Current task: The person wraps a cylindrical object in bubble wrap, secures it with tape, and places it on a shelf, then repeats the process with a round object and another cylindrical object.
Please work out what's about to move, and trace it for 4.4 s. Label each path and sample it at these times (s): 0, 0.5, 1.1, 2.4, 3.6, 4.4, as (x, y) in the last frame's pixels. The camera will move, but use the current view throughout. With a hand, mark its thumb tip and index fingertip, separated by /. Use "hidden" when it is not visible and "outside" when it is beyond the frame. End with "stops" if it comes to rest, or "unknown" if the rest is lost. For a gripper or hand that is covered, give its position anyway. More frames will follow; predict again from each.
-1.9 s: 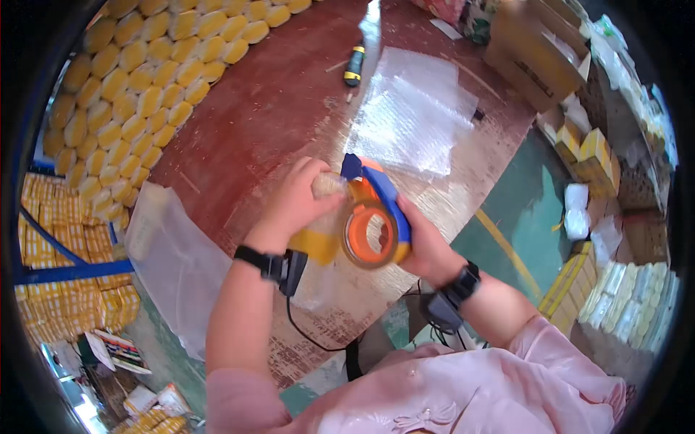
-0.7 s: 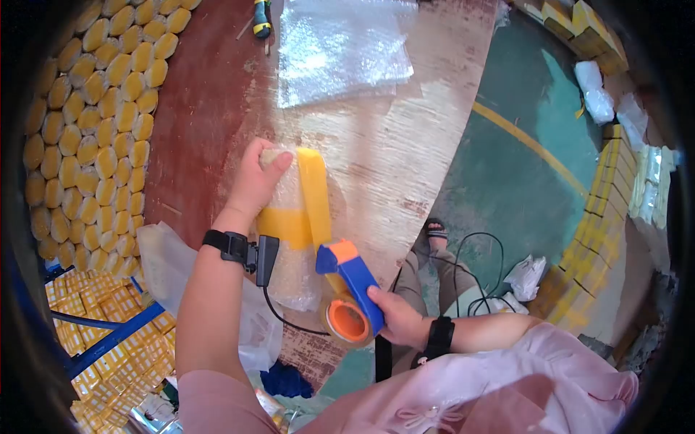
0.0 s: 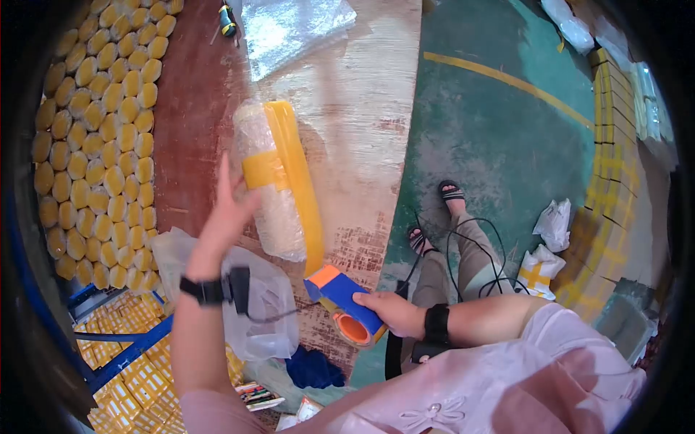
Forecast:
bubble-wrapped cylinder with yellow tape: (271, 177) (271, 181) (267, 182) (294, 192) (291, 208) (287, 231)
orange and blue tape dispenser: (347, 306) (424, 316) (366, 315) (388, 236) (320, 300) (339, 326)
left hand: (261, 194)/(231, 158) (282, 213)/(244, 182) (285, 209)/(255, 187) (286, 224)/(282, 171) (290, 218)/(261, 177) (279, 242)/(276, 228)
right hand: (355, 295)/(346, 310) (440, 298)/(421, 307) (375, 302)/(363, 315) (407, 219)/(385, 232) (331, 294)/(318, 305) (351, 323)/(338, 329)

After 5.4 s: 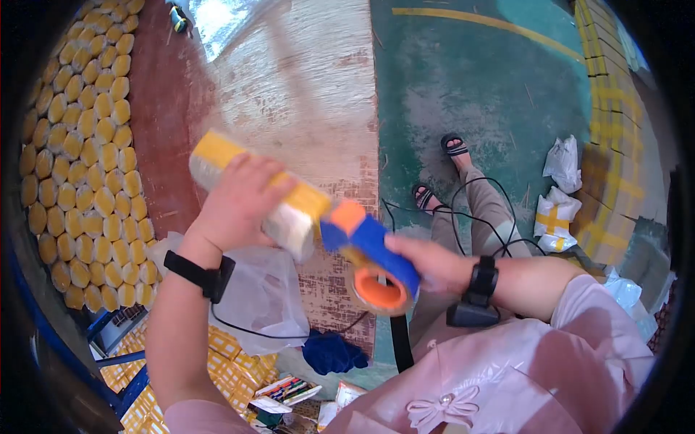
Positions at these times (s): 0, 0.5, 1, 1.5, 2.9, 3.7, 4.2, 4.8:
bubble-wrapped cylinder with yellow tape: (261, 193) (253, 180) (251, 182) (230, 212) (247, 242) (231, 243) (239, 233) (158, 246)
orange and blue tape dispenser: (371, 255) (367, 207) (367, 236) (357, 230) (416, 224) (240, 113) (242, 107) (242, 107)
left hand: (271, 230)/(294, 180) (268, 208)/(253, 147) (281, 210)/(297, 148) (268, 233)/(248, 198) (279, 257)/(236, 219) (306, 230)/(244, 219) (269, 228)/(279, 215) (174, 289)/(171, 240)
right hand: (382, 241)/(361, 258) (378, 178)/(357, 198) (371, 214)/(364, 240) (330, 212)/(351, 230) (390, 260)/(407, 249) (229, 140)/(205, 130) (249, 216)/(220, 189) (114, 222)/(156, 199)

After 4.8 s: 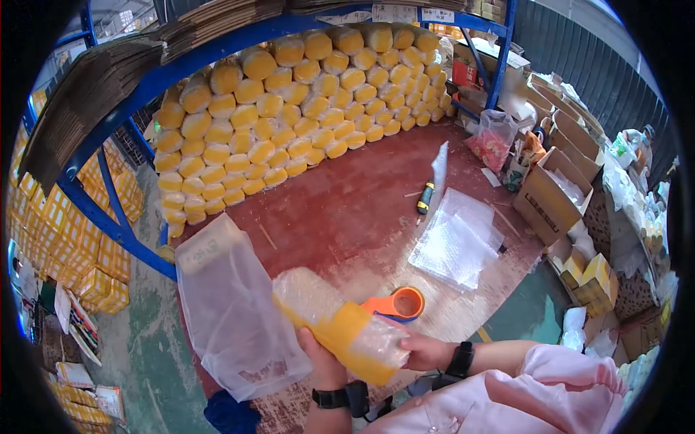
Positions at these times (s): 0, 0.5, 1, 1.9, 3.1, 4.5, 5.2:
bubble-wrapped cylinder with yellow tape: (341, 325) (337, 175) (260, 94) (239, 58) hidden hidden hidden
large translucent plastic bag: (233, 312) (233, 312) (233, 312) (233, 312) (233, 312) (272, 337) (300, 353)
beige cylindrical roll: (207, 245) (207, 245) (207, 245) (207, 245) (207, 245) (277, 336) (276, 348)
left hand: (298, 332)/(317, 309) (330, 351)/(312, 330) (329, 361)/(318, 346) (320, 356)/(313, 343) (321, 360)/(315, 347) (213, 365)/(200, 352) (258, 365)/(259, 368)
right hand: (398, 339)/(373, 321) (410, 181)/(375, 173) (288, 79)/(279, 88) (240, 64)/(243, 45) (260, 175)/(251, 171) (214, 330)/(210, 315) (305, 342)/(295, 323)

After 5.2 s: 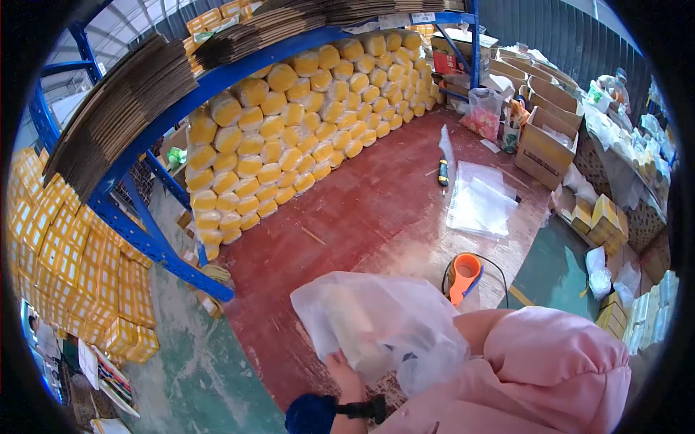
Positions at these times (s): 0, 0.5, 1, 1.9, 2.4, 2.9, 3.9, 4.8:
orange and blue tape dispenser: (465, 277) (465, 277) (465, 277) (465, 277) (465, 277) (465, 277) (465, 277) (495, 317)
large translucent plastic bag: (380, 325) (253, 313) (293, 250) (304, 246) (436, 132) (541, 241) (582, 338) (580, 348)
beige cylindrical roll: (354, 329) (396, 310) (398, 289) (380, 301) stops
left hand: (341, 350)/(341, 354) (183, 363)/(188, 365) (317, 332)/(305, 319) (283, 299)/(277, 293) (431, 241)/(425, 216) (552, 278)/(555, 274) (502, 325)/(500, 324) (497, 322)/(495, 323)
right hand: (391, 303)/(377, 289) (427, 304)/(406, 301) (412, 303)/(406, 280) (475, 342)/(469, 337) (583, 272)/(588, 248) (557, 260)/(548, 246) (578, 358)/(579, 356) (586, 371)/(586, 371)

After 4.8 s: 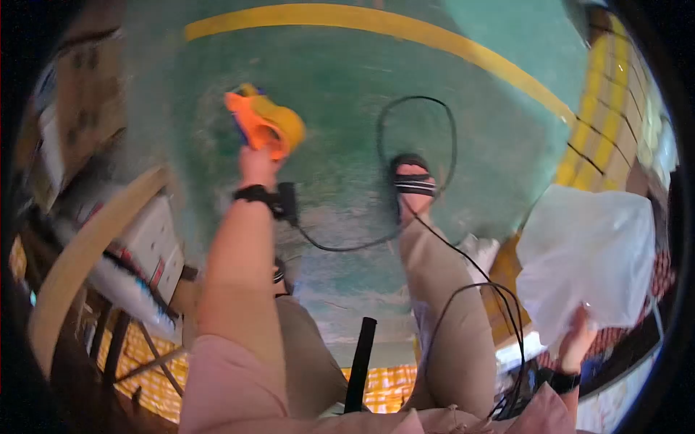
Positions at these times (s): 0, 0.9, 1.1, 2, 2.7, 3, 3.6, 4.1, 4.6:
orange and blue tape dispenser: (264, 123) outside outside outside hidden hidden hidden (94, 426) (94, 426)
large translucent plastic bag: (586, 258) (129, 206) hidden hidden hidden hidden hidden hidden hidden
left hand: (268, 143)/(270, 139) outside/(264, 431) outside/(268, 431) outside unknown
right hand: (581, 310)/(583, 302) outside (162, 420)/(103, 396) unknown

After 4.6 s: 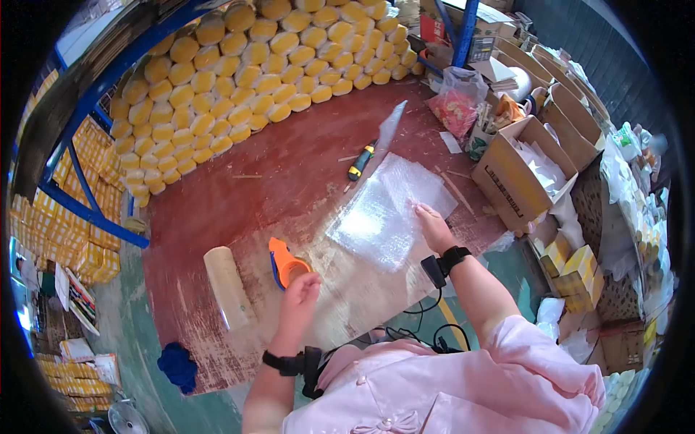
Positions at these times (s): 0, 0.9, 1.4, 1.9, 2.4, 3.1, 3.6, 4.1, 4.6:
beige cylindrical roll: (229, 286) (229, 286) (229, 286) (225, 298) (241, 343) (269, 341) (249, 335) (242, 328) (238, 321)
bubble wrap pouch: (389, 210) (295, 192) (175, 343) (129, 280) (208, 276) (233, 306) (222, 291) (229, 274) (228, 270)
left hand: (317, 286)/(316, 275) (265, 285)/(231, 265) (152, 345)/(147, 346) (105, 282)/(102, 278) (210, 302)/(211, 301) (261, 329)/(259, 328) (201, 325)/(207, 322) (221, 315)/(222, 309) (220, 301)/(221, 298)
right hand: (415, 208)/(408, 206) (295, 284)/(274, 284) (214, 312)/(220, 284) (220, 314)/(230, 301) (256, 370)/(255, 329) (283, 364)/(276, 326) (264, 356)/(268, 327) (248, 349)/(263, 323) (246, 305)/(246, 284)

